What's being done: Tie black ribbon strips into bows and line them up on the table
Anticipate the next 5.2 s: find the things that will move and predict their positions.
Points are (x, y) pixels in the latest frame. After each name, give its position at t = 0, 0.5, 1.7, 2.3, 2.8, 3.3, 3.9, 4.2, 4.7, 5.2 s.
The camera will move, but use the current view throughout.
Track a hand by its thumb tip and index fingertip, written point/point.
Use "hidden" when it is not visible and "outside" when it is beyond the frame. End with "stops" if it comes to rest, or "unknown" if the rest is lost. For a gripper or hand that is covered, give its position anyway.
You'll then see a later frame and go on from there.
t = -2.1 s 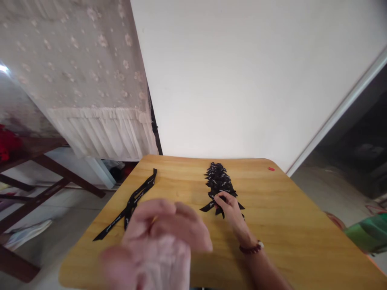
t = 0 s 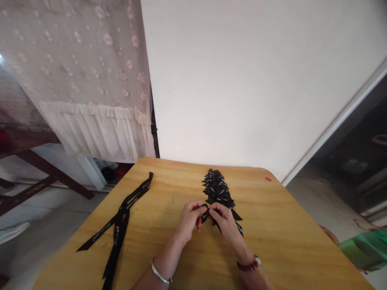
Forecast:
black ribbon bow: (207, 209) (209, 207) (206, 206) (205, 207) (206, 209) (207, 212) (204, 214) (203, 215) (210, 217) (212, 223)
left hand: (208, 207)/(205, 212) (206, 207)/(205, 203) (203, 205)/(200, 207) (202, 205)/(198, 205) (203, 208)/(202, 207) (207, 210)/(206, 209) (204, 203)/(205, 209) (202, 202)/(201, 210) (209, 212)/(210, 213) (214, 220)/(214, 223)
right hand: (208, 208)/(211, 217) (211, 206)/(211, 211) (209, 211)/(213, 216) (208, 211)/(212, 216) (212, 206)/(211, 214) (209, 208)/(214, 218) (208, 212)/(212, 219) (208, 216)/(210, 221) (211, 206)/(212, 215) (209, 212)/(211, 218)

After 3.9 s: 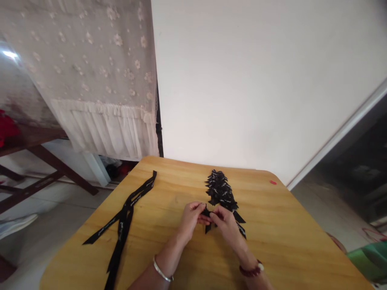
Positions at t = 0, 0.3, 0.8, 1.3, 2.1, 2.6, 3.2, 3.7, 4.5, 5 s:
black ribbon bow: (207, 214) (205, 215) (213, 217) (215, 224) (214, 215) (211, 208) (210, 211) (209, 207) (212, 211) (209, 213)
left hand: (207, 204)/(208, 209) (205, 203)/(204, 210) (212, 212)/(213, 214) (217, 221)/(217, 224) (211, 208)/(209, 211) (203, 200)/(206, 206) (213, 213)/(210, 212) (207, 206)/(202, 209) (210, 210)/(209, 209) (205, 203)/(205, 208)
right hand: (211, 213)/(215, 219) (210, 217)/(213, 222) (214, 207)/(215, 215) (212, 212)/(214, 218) (220, 203)/(216, 212) (213, 208)/(215, 215) (211, 210)/(214, 215) (212, 212)/(216, 218) (216, 205)/(217, 215) (213, 212)/(216, 218)

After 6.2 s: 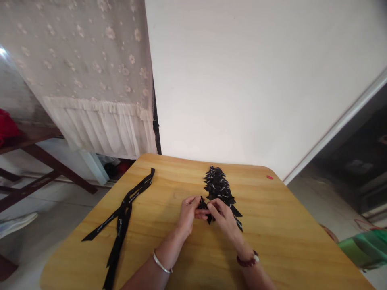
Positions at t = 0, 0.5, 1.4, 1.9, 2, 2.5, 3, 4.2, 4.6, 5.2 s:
black ribbon bow: (205, 207) (211, 205) (211, 206) (215, 204) (217, 203) (216, 203) (211, 201) (210, 204) (211, 207) (206, 207)
left hand: (202, 196)/(204, 200) (204, 197)/(208, 202) (211, 205)/(210, 211) (208, 205)/(208, 209) (208, 204)/(207, 209) (209, 208)/(208, 212) (212, 206)/(209, 205) (208, 204)/(205, 204) (208, 202)/(208, 201) (204, 197)/(206, 204)
right hand: (209, 205)/(209, 208) (213, 203)/(214, 205) (211, 202)/(211, 208) (217, 199)/(218, 202) (218, 199)/(219, 202) (219, 198)/(218, 201) (212, 202)/(212, 204) (216, 200)/(215, 208) (211, 203)/(213, 210) (210, 206)/(210, 206)

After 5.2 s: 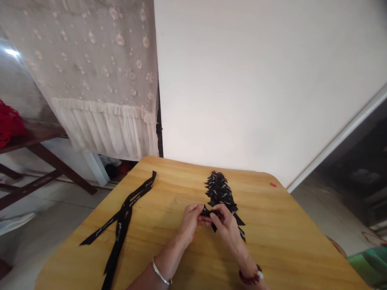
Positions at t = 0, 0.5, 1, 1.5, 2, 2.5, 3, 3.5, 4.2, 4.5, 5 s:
left hand: (206, 204)/(207, 210) (206, 204)/(210, 212) (205, 204)/(208, 211) (206, 203)/(208, 208) (211, 210)/(206, 216) (212, 213)/(210, 214) (210, 212)/(207, 215) (210, 209)/(208, 211) (209, 207)/(207, 210) (213, 212)/(208, 216) (213, 212)/(210, 218)
right hand: (212, 213)/(212, 213) (211, 220)/(209, 213) (210, 219)/(209, 212) (213, 211)/(212, 214) (211, 211)/(213, 217) (215, 209)/(216, 216) (212, 210)/(212, 215) (211, 213)/(213, 214) (211, 211)/(215, 218) (212, 210)/(213, 217) (218, 208)/(219, 212)

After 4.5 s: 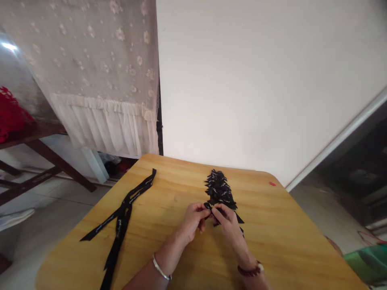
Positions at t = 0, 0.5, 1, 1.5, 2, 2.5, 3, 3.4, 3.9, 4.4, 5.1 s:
left hand: (213, 210)/(208, 214) (213, 210)/(210, 216) (204, 203)/(203, 203) (214, 214)/(212, 210) (208, 206)/(204, 204) (205, 204)/(201, 205) (208, 206)/(204, 205) (211, 207)/(209, 209) (214, 211)/(211, 210) (214, 212)/(211, 212) (216, 217)/(211, 209)
right hand: (212, 208)/(213, 214) (218, 206)/(219, 210) (222, 204)/(222, 207) (213, 208)/(213, 210) (215, 205)/(214, 214) (209, 214)/(213, 219) (216, 206)/(213, 214) (214, 208)/(214, 215) (217, 205)/(216, 212) (214, 207)/(216, 215) (212, 210)/(213, 216)

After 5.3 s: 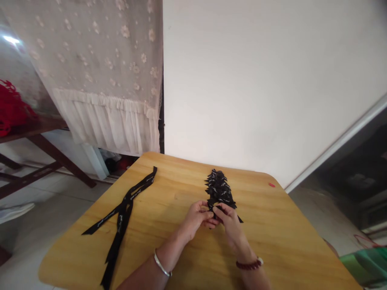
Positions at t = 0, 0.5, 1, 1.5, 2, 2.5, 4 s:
left hand: (215, 213)/(211, 207) (216, 215)/(217, 212) (212, 209)/(212, 208) (214, 212)/(211, 210) (210, 207)/(207, 207) (213, 209)/(212, 212) (212, 210)/(210, 209)
right hand: (214, 207)/(214, 212) (215, 206)/(219, 213) (220, 204)/(222, 209) (213, 205)/(215, 212) (212, 207)/(215, 214) (219, 201)/(215, 208) (212, 207)/(214, 214)

